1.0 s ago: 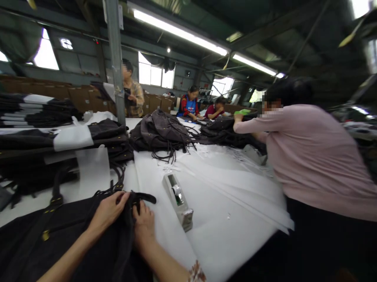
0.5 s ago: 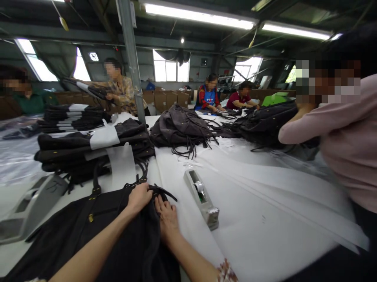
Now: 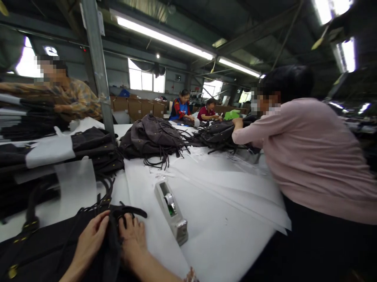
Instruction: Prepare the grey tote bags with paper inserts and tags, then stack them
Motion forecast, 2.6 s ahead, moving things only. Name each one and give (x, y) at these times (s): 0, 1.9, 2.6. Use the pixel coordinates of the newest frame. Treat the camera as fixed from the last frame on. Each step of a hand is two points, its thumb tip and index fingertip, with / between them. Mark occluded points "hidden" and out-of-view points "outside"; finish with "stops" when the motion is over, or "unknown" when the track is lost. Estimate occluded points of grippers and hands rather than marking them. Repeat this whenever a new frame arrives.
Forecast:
dark grey tote bag: (53, 251) outside outside
left hand: (110, 215)/(113, 211) outside/(125, 269) (125, 256)/(128, 234)
right hand: (115, 238)/(120, 217) (123, 213)/(124, 217) outside

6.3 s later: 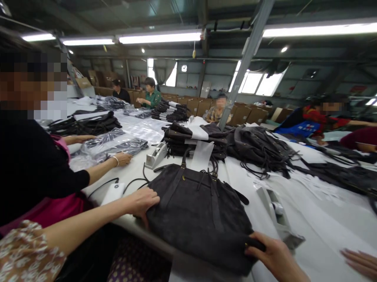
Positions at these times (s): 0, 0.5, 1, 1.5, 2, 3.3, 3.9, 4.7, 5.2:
dark grey tote bag: (197, 215) (201, 213) (200, 211) (195, 206) (196, 199) (198, 207) (196, 203) (196, 207) (199, 208)
left hand: (149, 223)/(151, 205) (156, 229)/(162, 208) (165, 208)/(157, 201) (165, 191)/(157, 191) (173, 209)/(168, 192) (158, 209)/(150, 199) (152, 192)/(148, 200) (155, 198)/(154, 197) (157, 198)/(155, 191)
right hand: (248, 248)/(246, 247) (254, 241)/(253, 234) (252, 231)/(251, 227) (223, 251)/(228, 212) (212, 218)/(218, 215) (208, 226)/(212, 219) (212, 217)/(218, 219) (203, 210)/(207, 196) (177, 200)/(181, 186)

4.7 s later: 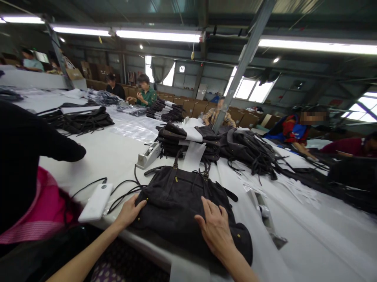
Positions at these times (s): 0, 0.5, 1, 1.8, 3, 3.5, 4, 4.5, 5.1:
left hand: (146, 199)/(145, 198) (148, 199)/(146, 192) (162, 218)/(169, 205) (162, 221)/(171, 209) (155, 228)/(166, 194) (152, 204)/(158, 203) (162, 243)/(164, 242) unknown
right hand: (194, 214)/(199, 198) (168, 201)/(173, 188) (185, 225)/(180, 210) (219, 214)/(216, 205) (214, 224)/(214, 216) (213, 235)/(212, 218) (214, 221)/(211, 216) (213, 219)/(211, 212) (209, 223)/(210, 218)

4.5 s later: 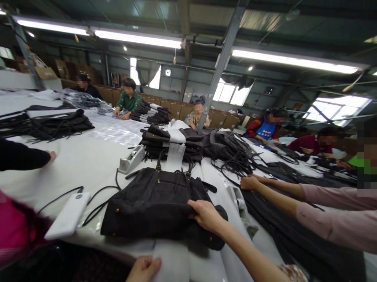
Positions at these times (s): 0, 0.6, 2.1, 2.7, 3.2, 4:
right hand: (192, 214)/(190, 208) (189, 219)/(189, 214) (189, 232)/(191, 219) (196, 231)/(188, 226) (204, 236)/(192, 221) (209, 231)/(203, 228)

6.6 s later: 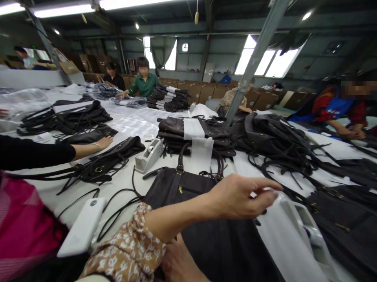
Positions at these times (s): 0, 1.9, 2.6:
dark grey tote bag: (206, 227) (207, 208) (208, 214)
left hand: (272, 196)/(280, 189) outside outside
right hand: outside/(145, 252) (237, 232)/(233, 220) (255, 222)/(246, 208)

